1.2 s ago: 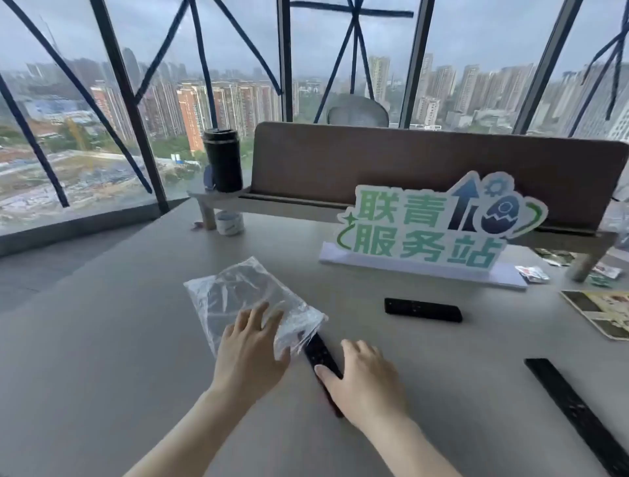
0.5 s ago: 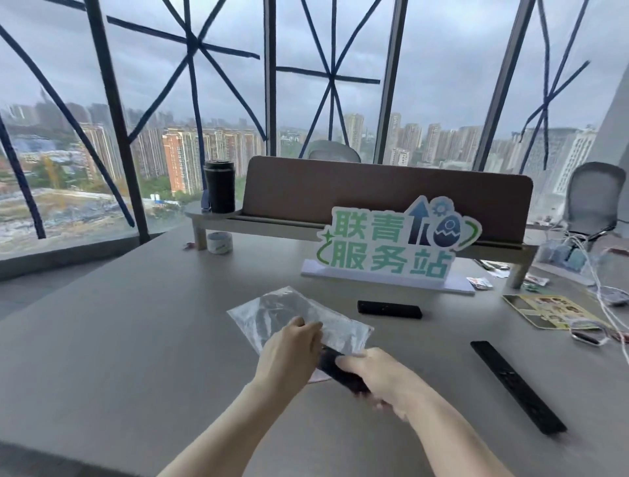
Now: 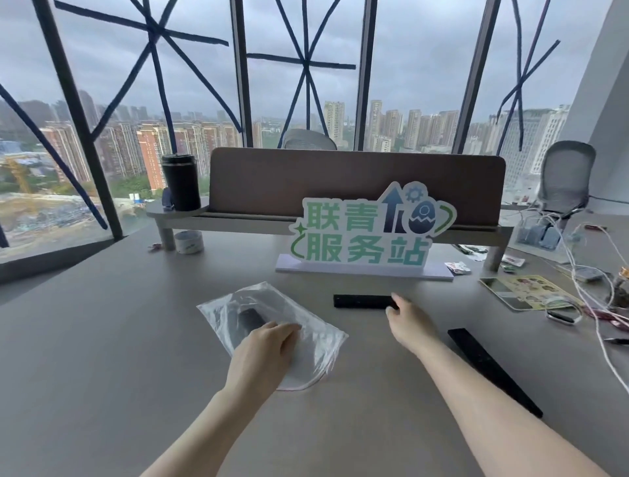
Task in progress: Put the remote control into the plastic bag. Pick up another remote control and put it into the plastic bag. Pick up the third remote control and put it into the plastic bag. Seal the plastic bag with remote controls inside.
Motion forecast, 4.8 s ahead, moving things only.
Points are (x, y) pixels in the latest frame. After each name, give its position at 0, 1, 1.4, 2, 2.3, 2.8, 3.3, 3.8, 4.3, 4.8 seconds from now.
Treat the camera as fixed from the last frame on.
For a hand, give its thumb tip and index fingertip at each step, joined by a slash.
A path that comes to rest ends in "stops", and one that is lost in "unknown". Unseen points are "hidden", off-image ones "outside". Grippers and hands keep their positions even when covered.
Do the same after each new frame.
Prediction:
clear plastic zip bag: (273, 332) (301, 340) (298, 354) (297, 357) (297, 362) (302, 352) (353, 342) (412, 382) (458, 387) (447, 379)
black remote control: (258, 326) (258, 326) (258, 326) (258, 326) (258, 326) (258, 326) (335, 399) (375, 430) (376, 427) (376, 423)
short black remote control: (366, 302) (370, 381) (326, 388) (326, 388) (326, 388) (326, 388) (332, 449) outside outside outside
long black remote control: (493, 371) (493, 371) (490, 370) (391, 407) (322, 359) (322, 359) (376, 413) (444, 454) (477, 469) (457, 465)
left hand: (291, 332)/(302, 325) (346, 329)/(354, 327) (333, 352)/(337, 360) (332, 358)/(336, 365) (320, 368)/(316, 379) (263, 400)/(290, 359) (286, 221)/(292, 212) (312, 270)/(315, 273) (394, 249)/(393, 264) (393, 234)/(399, 251)
right hand: (392, 305)/(393, 293) (370, 366)/(369, 386) (506, 381)/(519, 388) (418, 424)/(432, 444) (391, 388)/(380, 384) (378, 357)/(368, 356) (431, 217)/(419, 234) (489, 256)/(490, 284) (410, 247)/(417, 255) (406, 240)/(415, 253)

